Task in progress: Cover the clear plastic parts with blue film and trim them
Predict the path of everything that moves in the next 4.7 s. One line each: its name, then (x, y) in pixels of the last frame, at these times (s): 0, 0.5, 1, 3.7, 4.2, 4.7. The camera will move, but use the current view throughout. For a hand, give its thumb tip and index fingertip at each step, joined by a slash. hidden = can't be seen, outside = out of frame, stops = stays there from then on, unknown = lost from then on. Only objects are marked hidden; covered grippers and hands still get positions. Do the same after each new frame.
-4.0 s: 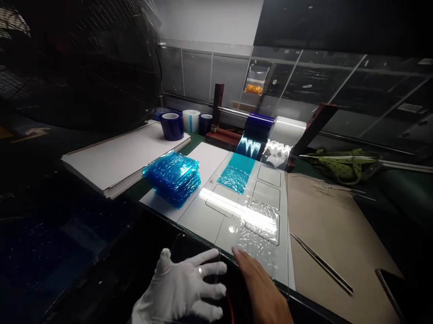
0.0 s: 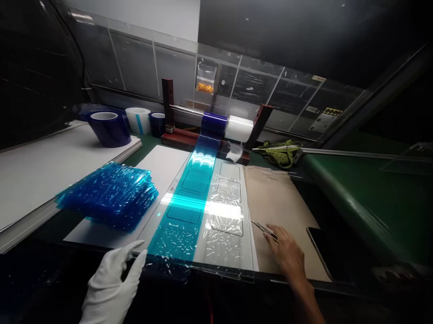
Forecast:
craft knife: (267, 231) (249, 232) (239, 225) (273, 245) (228, 192) (279, 212)
right hand: (265, 234)/(263, 233) (242, 227)/(239, 230) (231, 222)/(231, 229) (268, 243)/(267, 245) (219, 192)/(220, 189) (268, 208)/(267, 213)

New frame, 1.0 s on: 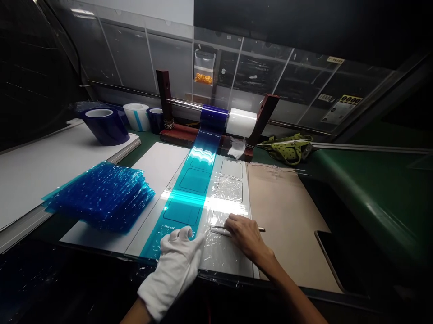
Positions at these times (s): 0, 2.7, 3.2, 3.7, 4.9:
craft knife: (238, 228) (276, 251) (228, 191) (283, 214) (275, 244)
film-covered plastic part: (225, 212) (225, 212) (225, 212) (225, 212) (198, 169)
right hand: (230, 225)/(230, 232) (270, 249)/(269, 251) (218, 192)/(220, 188) (271, 210)/(270, 215) (274, 244)/(273, 251)

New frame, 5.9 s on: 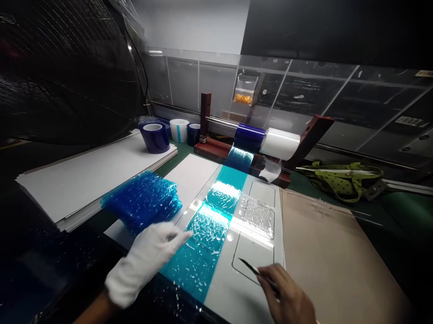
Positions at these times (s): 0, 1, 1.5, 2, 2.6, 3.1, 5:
craft knife: (262, 277) (263, 300) (261, 291) (260, 282) (216, 203) (258, 249) (287, 259)
film-covered plastic part: (191, 268) (186, 268) (139, 200) hidden hidden hidden hidden
left hand: (190, 233)/(173, 250) (162, 280)/(149, 301) (103, 205)/(113, 204) (149, 224)/(146, 209) (202, 216)/(201, 211) (211, 240)/(201, 208) unknown
right hand: (261, 274)/(256, 276) (256, 277)/(256, 289) unknown

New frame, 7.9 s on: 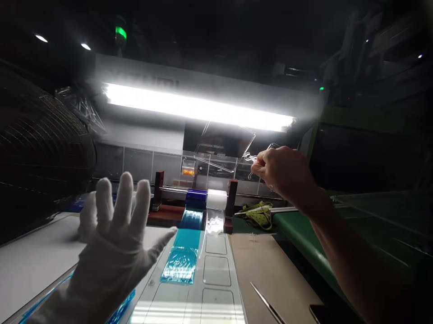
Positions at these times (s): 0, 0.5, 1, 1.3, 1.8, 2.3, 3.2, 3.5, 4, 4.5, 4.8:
craft knife: (268, 305) (268, 305) (268, 305) (268, 305) (268, 305) (268, 305) (268, 305) (268, 305) (268, 305) (268, 305) (265, 288)
clear plastic panel: (220, 148) (205, 154) (188, 163) (160, 164) (113, 160) (59, 159) (142, 222) (162, 260) (182, 278) outside outside
clear plastic panel with sprue: hidden (280, 151) (261, 149) (244, 155) (209, 157) (185, 150) (211, 213) (213, 255) (236, 264) (256, 263) (259, 266)
left hand: (177, 228)/(147, 186) (195, 182)/(169, 121) (194, 173)/(192, 126) (171, 188)/(143, 131) (142, 194)/(95, 122) (105, 191)/(19, 103) (141, 248)/(138, 187) (177, 297)/(163, 219) (175, 303)/(191, 237) outside/(181, 292) outside/(202, 302)
right hand: (263, 166)/(265, 176) (257, 171)/(261, 184) (230, 174)/(246, 181) (263, 177)/(285, 136) (241, 187)/(271, 112) (220, 193)/(253, 108) (217, 240)/(221, 179) (222, 289)/(221, 213) (253, 283)/(237, 227) (259, 276)/(261, 245) (260, 278)/(263, 282)

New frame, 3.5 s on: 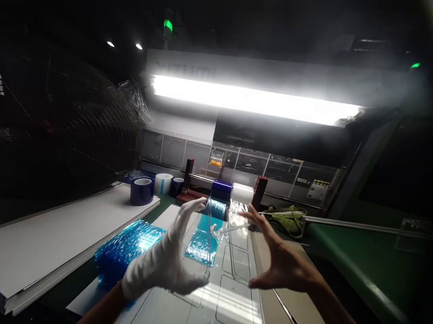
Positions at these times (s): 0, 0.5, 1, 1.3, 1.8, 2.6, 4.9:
craft knife: (286, 308) (286, 308) (286, 308) (293, 295) outside outside outside
clear plastic panel: (196, 238) (209, 258) (205, 295) (211, 312) outside outside outside
clear plastic panel with sprue: (240, 248) (264, 264) (280, 269) (282, 273) stops
left hand: (208, 276)/(200, 201) (200, 279)/(218, 225) outside/(204, 271) outside/(222, 287) outside/(229, 323) outside outside
right hand: (249, 284)/(254, 208) (283, 290)/(270, 226) (283, 284)/(288, 252) (284, 286)/(286, 291) outside outside outside

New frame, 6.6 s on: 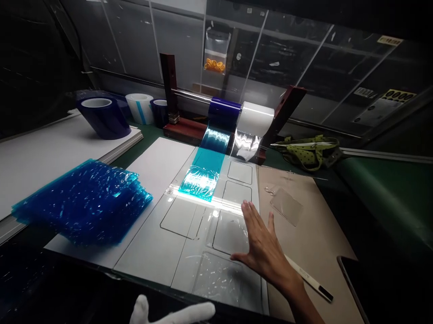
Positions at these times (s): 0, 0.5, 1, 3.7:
craft knife: (306, 276) (306, 276) hidden (300, 262)
clear plastic panel with sprue: (286, 205) (287, 198) (240, 253) outside
right hand: (236, 253)/(244, 206) (272, 182)/(275, 180) (311, 276)/(293, 277) (298, 256)/(290, 261)

